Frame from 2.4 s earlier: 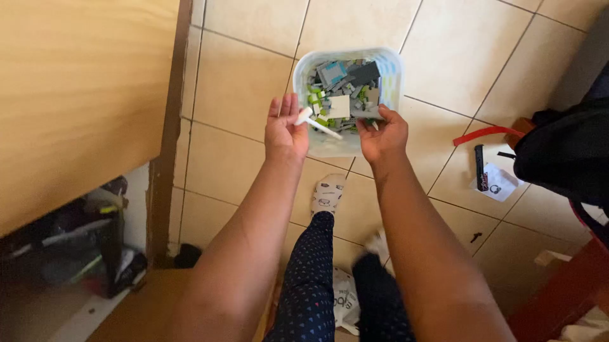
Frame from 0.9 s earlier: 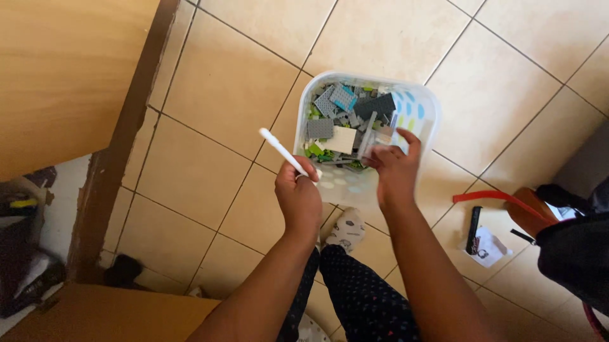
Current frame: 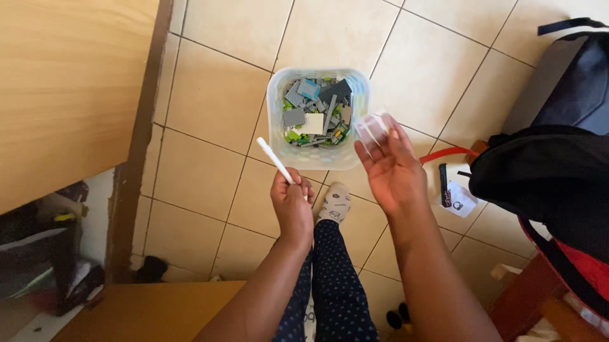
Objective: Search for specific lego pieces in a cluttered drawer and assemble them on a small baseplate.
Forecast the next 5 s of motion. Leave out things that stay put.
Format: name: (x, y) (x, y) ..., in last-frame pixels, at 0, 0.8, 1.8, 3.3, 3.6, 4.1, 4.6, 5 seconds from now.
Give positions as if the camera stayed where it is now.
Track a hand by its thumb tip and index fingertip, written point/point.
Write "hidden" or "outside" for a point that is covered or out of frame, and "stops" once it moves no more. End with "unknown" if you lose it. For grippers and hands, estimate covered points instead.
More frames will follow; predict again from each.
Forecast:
white plastic stick: (275, 161) (262, 142) (290, 130) hidden outside hidden hidden hidden
small clear plastic case: (371, 128) (379, 127) (356, 182) outside outside outside hidden hidden
left hand: (300, 187)/(298, 181) (299, 165)/(291, 161) (316, 150)/(301, 148) outside outside outside outside outside
right hand: (396, 133)/(387, 117) (394, 122)/(394, 113) (365, 165)/(361, 166) outside outside outside outside outside

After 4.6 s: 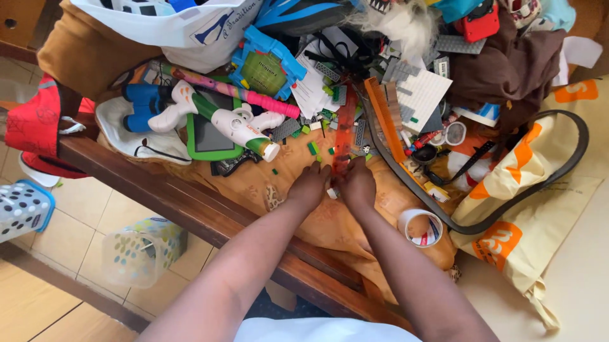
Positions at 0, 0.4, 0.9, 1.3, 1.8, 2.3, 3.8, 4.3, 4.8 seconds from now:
translucent red ruler: (344, 131) (388, 178) (457, 123) (461, 129) stops
handful of grey and green lego plates: hidden hidden hidden (338, 195) (329, 180) (325, 191) (331, 156) (330, 138) (324, 136)
left hand: (321, 183)/(326, 173) (305, 168)/(304, 161) (303, 159)/(300, 153) (316, 169)/(306, 172) (324, 170)/(315, 155) (325, 179)/(323, 160) (339, 123)/(358, 125) (325, 111)/(337, 111) (320, 109)/(330, 109)
right hand: (336, 177)/(351, 168) (420, 224)/(417, 215) (469, 185)/(493, 176) (338, 172)/(345, 144) (320, 189)/(326, 168) (325, 193)/(329, 181) (321, 145)/(328, 138) (392, 156)/(422, 157) (362, 167)/(370, 155)

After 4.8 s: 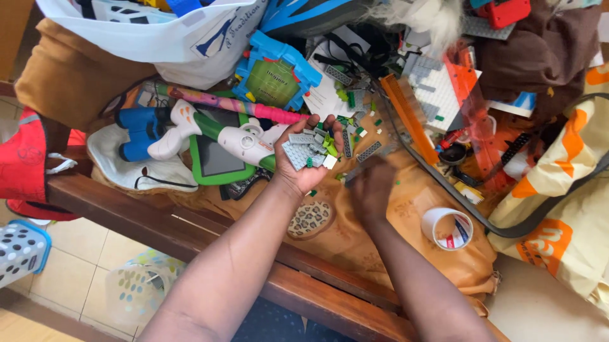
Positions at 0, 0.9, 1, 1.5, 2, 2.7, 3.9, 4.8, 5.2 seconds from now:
handful of grey and green lego plates: (310, 148) (305, 147) (305, 146) (301, 144) (296, 145) (300, 151) (314, 162) (320, 176) (319, 170)
lego handful with long grey strip: hidden hidden hidden (344, 182) (343, 184) (400, 168) (375, 177) (377, 172) (372, 177)
left hand: (302, 120)/(313, 118) (292, 119)/(305, 118) (293, 118)/(305, 118) (288, 117)/(300, 116) (282, 118)/(294, 117) (288, 123)/(301, 123) (314, 127)/(321, 142) (334, 145)/(356, 146) (332, 142)/(342, 141)
right hand: (359, 174)/(366, 161) (330, 180)/(331, 162) (319, 182)/(315, 158) (340, 195)/(353, 160) (333, 185)/(345, 176) (402, 136)/(393, 157) (365, 130)/(357, 189) (358, 130)/(373, 178) (354, 142)/(365, 183)

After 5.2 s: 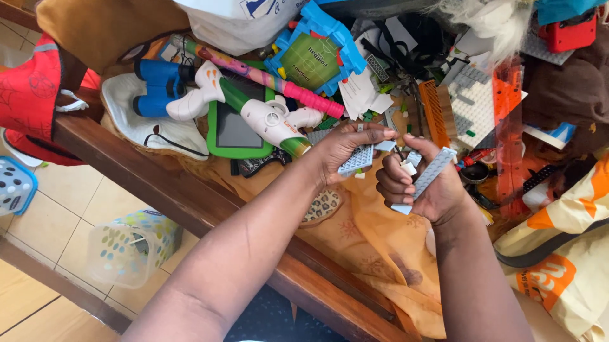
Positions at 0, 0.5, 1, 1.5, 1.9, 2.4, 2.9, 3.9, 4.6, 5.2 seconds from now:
handful of grey and green lego plates: (360, 158) (337, 152) (101, 221) (139, 244) (143, 232) hidden hidden hidden hidden hidden
lego handful with long grey strip: (422, 175) (424, 198) (169, 221) (138, 223) (157, 213) hidden hidden hidden hidden hidden
handful of small mixed lego bricks: hidden hidden hidden hidden hidden hidden hidden (365, 109) (371, 109) (377, 118)
left hand: (383, 131)/(392, 133) (360, 122)/(371, 125) (88, 175)/(116, 173) (127, 233)/(133, 234) (116, 235)/(131, 227) (107, 233)/(128, 217) (2, 192)/(26, 170) (361, 117)/(355, 102) (371, 110)/(367, 91) (368, 90)/(375, 91)
right hand: (411, 136)/(413, 179) (418, 169)/(407, 203) (150, 194)/(173, 237) (130, 218)/(134, 225) (148, 204)/(154, 205) (124, 217)/(133, 222) (52, 198)/(42, 184) (377, 101)/(400, 80) (374, 113)/(381, 94) (395, 106)/(387, 106)

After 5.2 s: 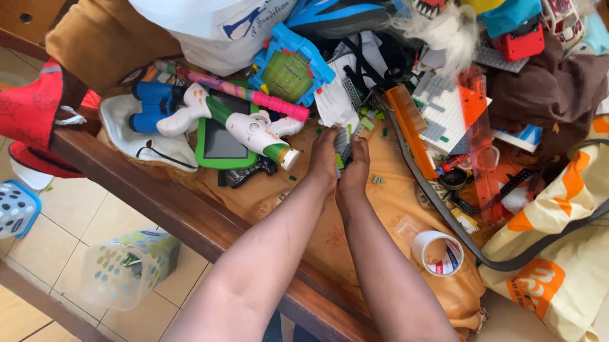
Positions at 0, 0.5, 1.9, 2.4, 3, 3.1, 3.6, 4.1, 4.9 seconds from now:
handful of small mixed lego bricks: (343, 150) (325, 153) (17, 302) (106, 281) (127, 277) (123, 277) hidden hidden hidden
white paper slips: (336, 101) (336, 101) hidden hidden hidden hidden hidden hidden (316, 91)
left hand: (333, 127)/(339, 127) (309, 126)/(327, 130) outside/(12, 300) (93, 291)/(102, 285) (97, 297)/(113, 285) (90, 300)/(109, 287) (51, 293)/(37, 286) (40, 222)/(30, 197) (301, 114)/(304, 112)
right hand: (355, 139)/(349, 140) (351, 137)/(338, 144) (0, 294)/(9, 296) (97, 277)/(102, 277) (134, 259)/(141, 258) (130, 258)/(140, 259) (51, 284)/(55, 278) (82, 214)/(70, 201) (336, 122)/(344, 103)

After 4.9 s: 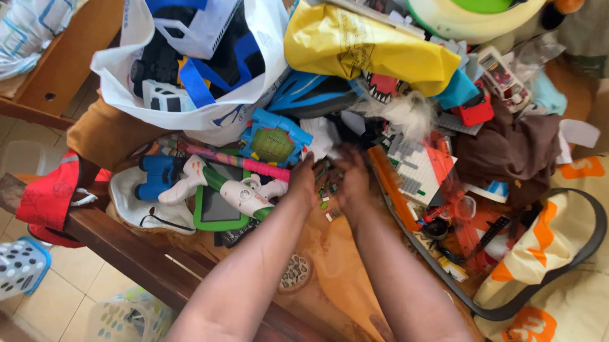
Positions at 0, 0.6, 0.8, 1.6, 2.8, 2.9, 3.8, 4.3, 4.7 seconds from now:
lego pile with dark blue plate: hidden (323, 172) (323, 172) (319, 175) (322, 217) (324, 218) (345, 207) (345, 201) (348, 197)
orange comb: (391, 187) hidden hidden (389, 153) (378, 183) (380, 180) (409, 157) stops
dark grey belt: (495, 314) (495, 314) (495, 314) (495, 314) (411, 209) (410, 208) (494, 279) stops
blue toy football game: (274, 141) (262, 123) (262, 121) (263, 129) (277, 124) stops
white paper slips: (321, 138) (326, 102) (326, 101) (318, 114) stops
left hand: (310, 155)/(312, 153) (307, 113)/(303, 107) (311, 139)/(313, 109) (320, 143)/(307, 126) (303, 196)/(302, 175) (303, 195)/(298, 172) (328, 188)/(330, 172) (332, 186)/(333, 170) (334, 184)/(337, 167)
right hand: (337, 160)/(343, 146) (377, 130)/(371, 108) (377, 136)/(367, 114) (344, 153)/(348, 130) (354, 213)/(325, 199) (354, 210)/(330, 197) (373, 215)/(354, 191) (378, 220)/(373, 197) (382, 208)/(378, 202)

